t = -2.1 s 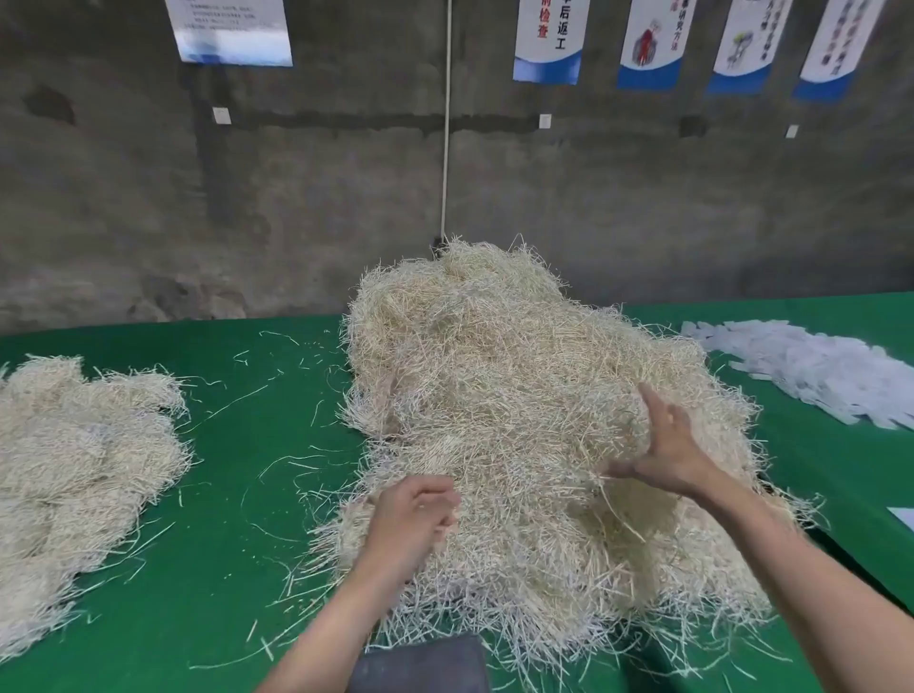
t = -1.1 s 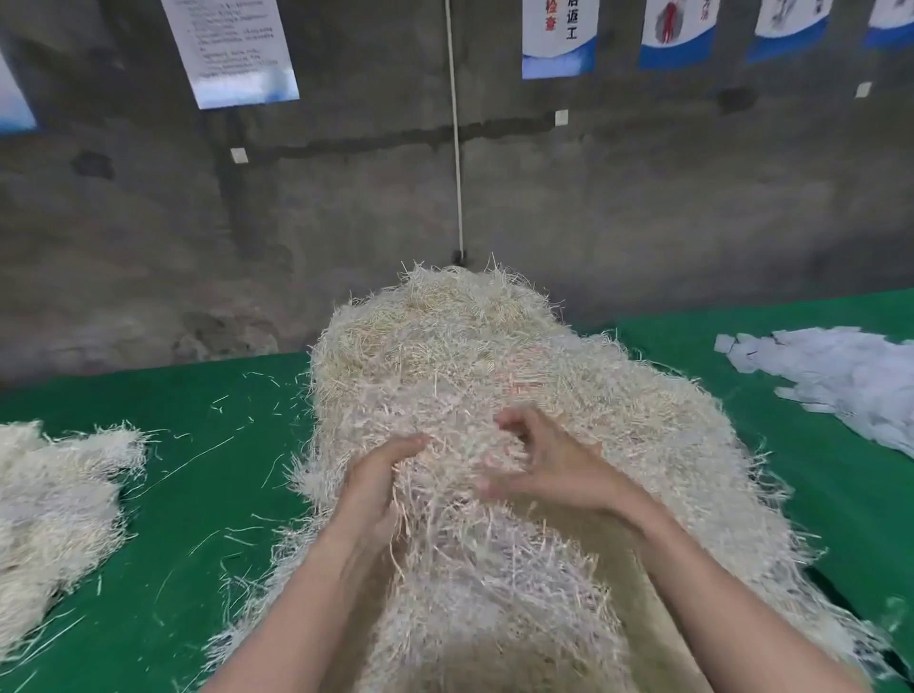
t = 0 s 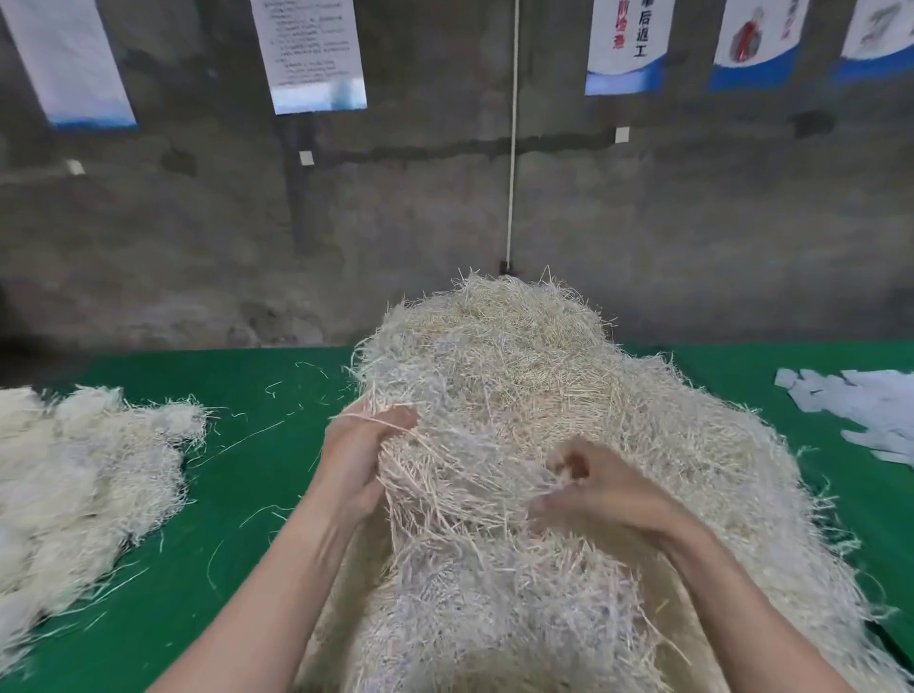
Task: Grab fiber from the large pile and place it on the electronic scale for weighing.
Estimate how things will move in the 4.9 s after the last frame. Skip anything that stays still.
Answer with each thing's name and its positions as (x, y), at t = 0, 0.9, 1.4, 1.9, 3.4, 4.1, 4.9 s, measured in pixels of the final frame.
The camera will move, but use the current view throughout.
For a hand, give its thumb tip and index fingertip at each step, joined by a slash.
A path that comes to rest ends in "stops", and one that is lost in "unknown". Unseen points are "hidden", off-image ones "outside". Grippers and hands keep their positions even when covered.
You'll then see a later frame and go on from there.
bunch of pale straw-like fiber: (450, 464) (475, 496) (426, 428) (468, 497) (452, 453) (445, 411) (405, 460)
left hand: (424, 417)/(410, 397) (401, 467)/(417, 476) (362, 431)/(369, 431) (488, 514)/(484, 481) (444, 417)/(445, 402) (450, 372)/(451, 362) (402, 431)/(375, 442)
right hand: (521, 503)/(533, 458) (546, 569)/(539, 499) (491, 516)/(520, 376) (472, 499)/(463, 492) (498, 481)/(496, 470) (439, 527)/(453, 428) (551, 553)/(548, 518)

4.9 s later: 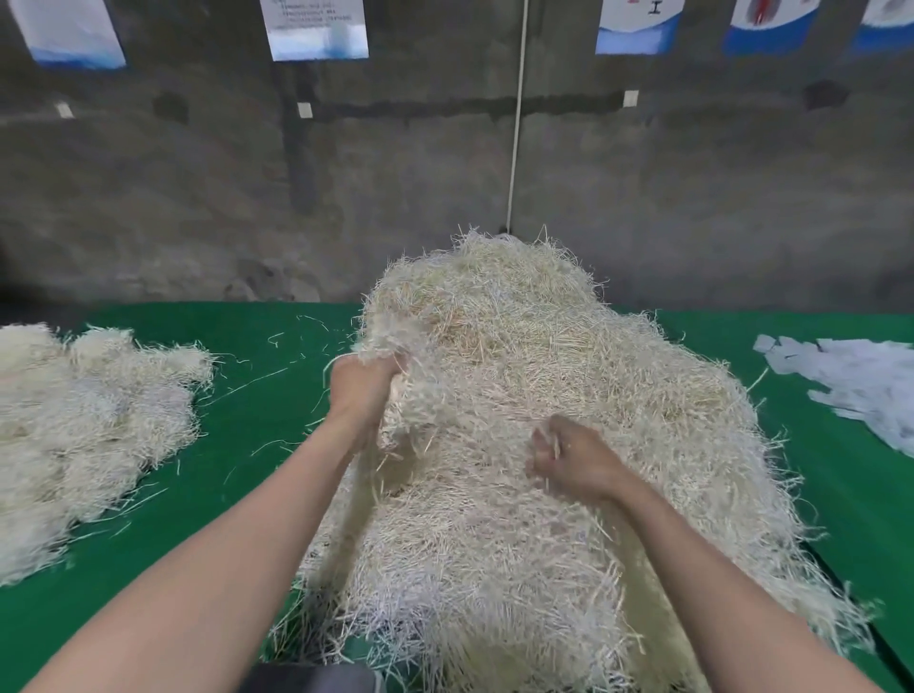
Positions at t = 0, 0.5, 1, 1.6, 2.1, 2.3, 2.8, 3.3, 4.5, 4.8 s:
bunch of pale straw-like fiber: (407, 386) (343, 357) (294, 386) (295, 487) (250, 491) (256, 456) (260, 678) outside outside outside
left hand: (406, 359)/(381, 371) (327, 343)/(349, 331) (259, 352)/(284, 352) (246, 523)/(255, 519) (73, 524)/(171, 508) (158, 575)/(282, 593) (179, 637)/(235, 651) (186, 691)/(208, 649) (107, 597)/(102, 600) (124, 610)/(115, 619)
right hand: (532, 469)/(531, 442) (308, 385)/(368, 369) (382, 418)/(396, 392) (268, 529)/(324, 463) (143, 568)/(263, 498) (172, 515)/(282, 468) outside/(278, 643) outside/(295, 673) (278, 645)/(269, 634) (285, 649)/(271, 642)

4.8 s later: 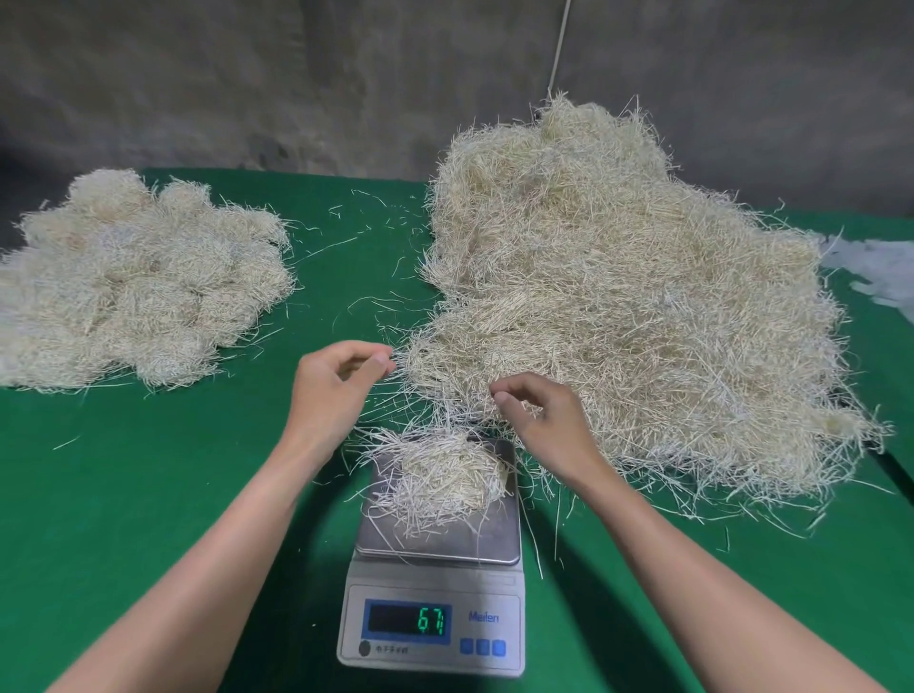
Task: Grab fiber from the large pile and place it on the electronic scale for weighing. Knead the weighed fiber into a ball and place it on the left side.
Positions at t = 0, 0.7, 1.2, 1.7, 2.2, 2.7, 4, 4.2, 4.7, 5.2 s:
small tuft of pale straw-like fiber: hidden hidden hidden (663, 234) (642, 259) (624, 265) (589, 255) (608, 280) (586, 291) (531, 256)
left hand: (386, 356)/(396, 353) (469, 352)/(480, 350) (604, 319)/(608, 302) (703, 255)/(648, 211) (630, 252)/(616, 248) (632, 242)/(599, 231) (588, 213)/(600, 217) (578, 286)/(587, 289) (516, 263)/(537, 256) (476, 249)/(496, 254)
right hand: (495, 394)/(484, 389) (554, 378)/(546, 369) (655, 349)/(728, 274) (682, 222)/(675, 205) (687, 245)/(693, 239) (655, 257)/(653, 254) (611, 306)/(599, 265) (616, 280)/(613, 280) (651, 327)/(655, 322) (646, 310)/(640, 252)

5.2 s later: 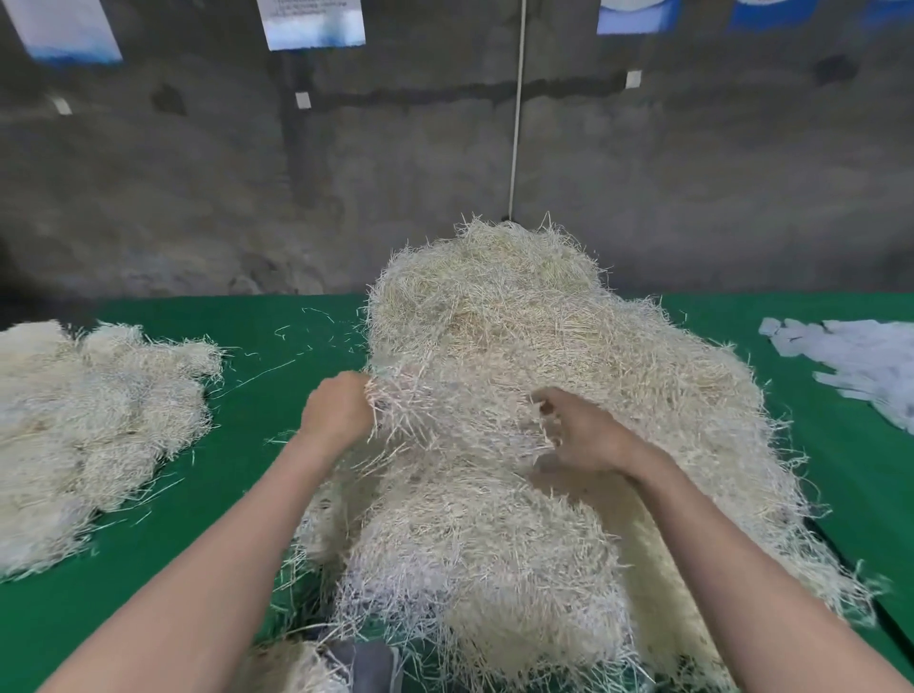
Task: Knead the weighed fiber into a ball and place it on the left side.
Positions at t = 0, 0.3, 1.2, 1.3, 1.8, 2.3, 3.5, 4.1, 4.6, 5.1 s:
small tuft of pale straw-like fiber: (404, 407) (436, 417) (381, 447) (366, 436) (217, 554) outside hidden hidden hidden hidden
left hand: (337, 407)/(361, 410) (463, 383)/(468, 391) (361, 423)/(383, 394) (341, 425)/(355, 401) (173, 486)/(190, 442) (251, 653)/(266, 622) (164, 574)/(171, 562) (173, 570)/(191, 561) (186, 575)/(188, 581) (196, 582)/(197, 587)
right hand: (533, 466)/(527, 393) (437, 450)/(428, 435) (341, 409)/(368, 308) (304, 446)/(346, 367) (233, 514)/(263, 493) (318, 667)/(308, 664) (280, 651)/(301, 573) (273, 645)/(292, 571) (280, 640)/(295, 579) (225, 692)/(262, 582)

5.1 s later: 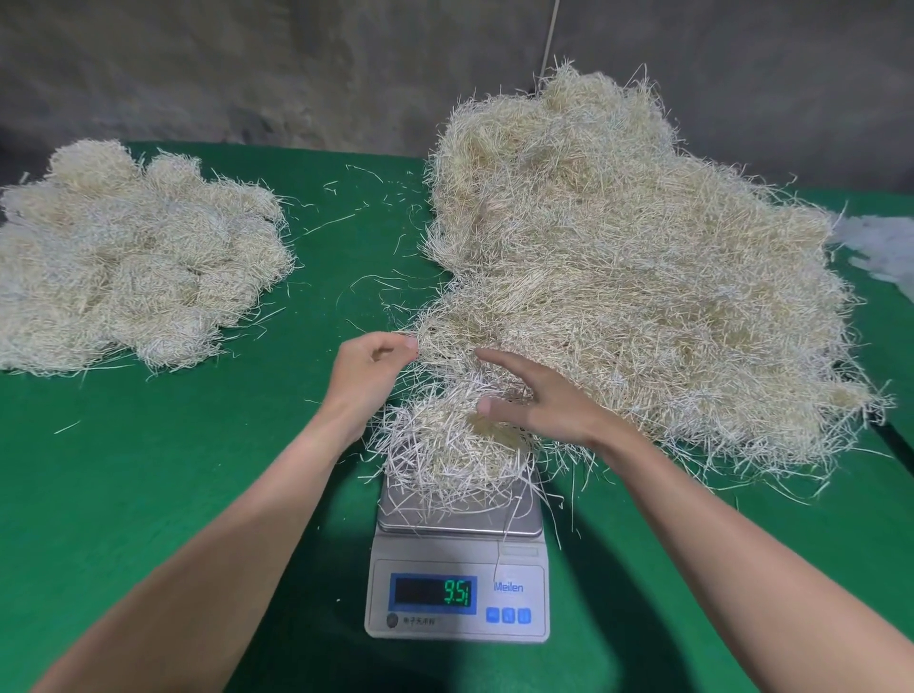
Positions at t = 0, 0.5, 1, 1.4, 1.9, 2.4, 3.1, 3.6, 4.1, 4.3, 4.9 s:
bunch of pale straw-like fiber: (453, 451) (429, 459) (461, 352) (514, 309) (540, 320) (531, 303) (549, 325) (570, 320) (533, 304) (558, 322) (573, 329)
left hand: (416, 339)/(421, 341) (381, 378)/(367, 379) (462, 297)/(489, 316) (498, 280)/(530, 284) (528, 260)/(547, 283) (509, 275)/(531, 288) (531, 277)/(538, 302) (564, 236)/(552, 244) (508, 244)/(517, 264) (536, 273)/(531, 292) (556, 253)/(552, 278)
right hand: (470, 403)/(469, 343) (443, 495)/(433, 415) (469, 382)/(450, 325) (502, 271)/(498, 261) (536, 251)/(555, 243) (531, 305)/(531, 311) (573, 258)/(559, 289) (572, 216)/(547, 211) (545, 279)/(538, 302) (579, 253)/(576, 289) (597, 273)/(605, 290)

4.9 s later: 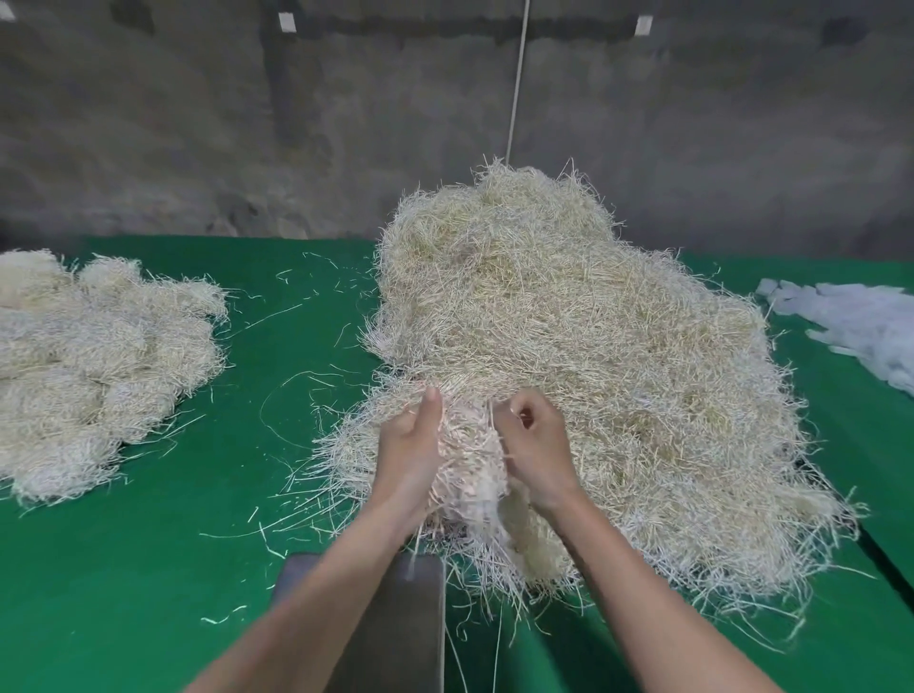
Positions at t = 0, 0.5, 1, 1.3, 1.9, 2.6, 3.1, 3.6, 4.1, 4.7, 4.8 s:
bunch of pale straw-like fiber: (466, 464) (447, 436) (463, 455) (454, 468) (460, 421) (443, 483) (432, 488) (392, 452) (318, 482) (149, 433) (142, 428)
left hand: (436, 383)/(446, 402) (425, 379)/(430, 415) (439, 420)/(461, 434) (453, 432)/(466, 447) (423, 391)/(429, 405) (427, 423)/(427, 437) (430, 385)/(434, 400) (360, 414)/(385, 431) (315, 393)/(321, 419) (138, 414)/(148, 422) (135, 420)/(144, 420)
right hand: (491, 399)/(498, 418) (457, 383)/(451, 396) (476, 384)/(473, 436) (465, 410)/(460, 461) (489, 362)/(487, 366) (460, 398)/(463, 453) (450, 388)/(446, 360) (402, 400)/(401, 434) (311, 404)/(312, 391) (247, 479)/(257, 466) (264, 486)/(268, 476)

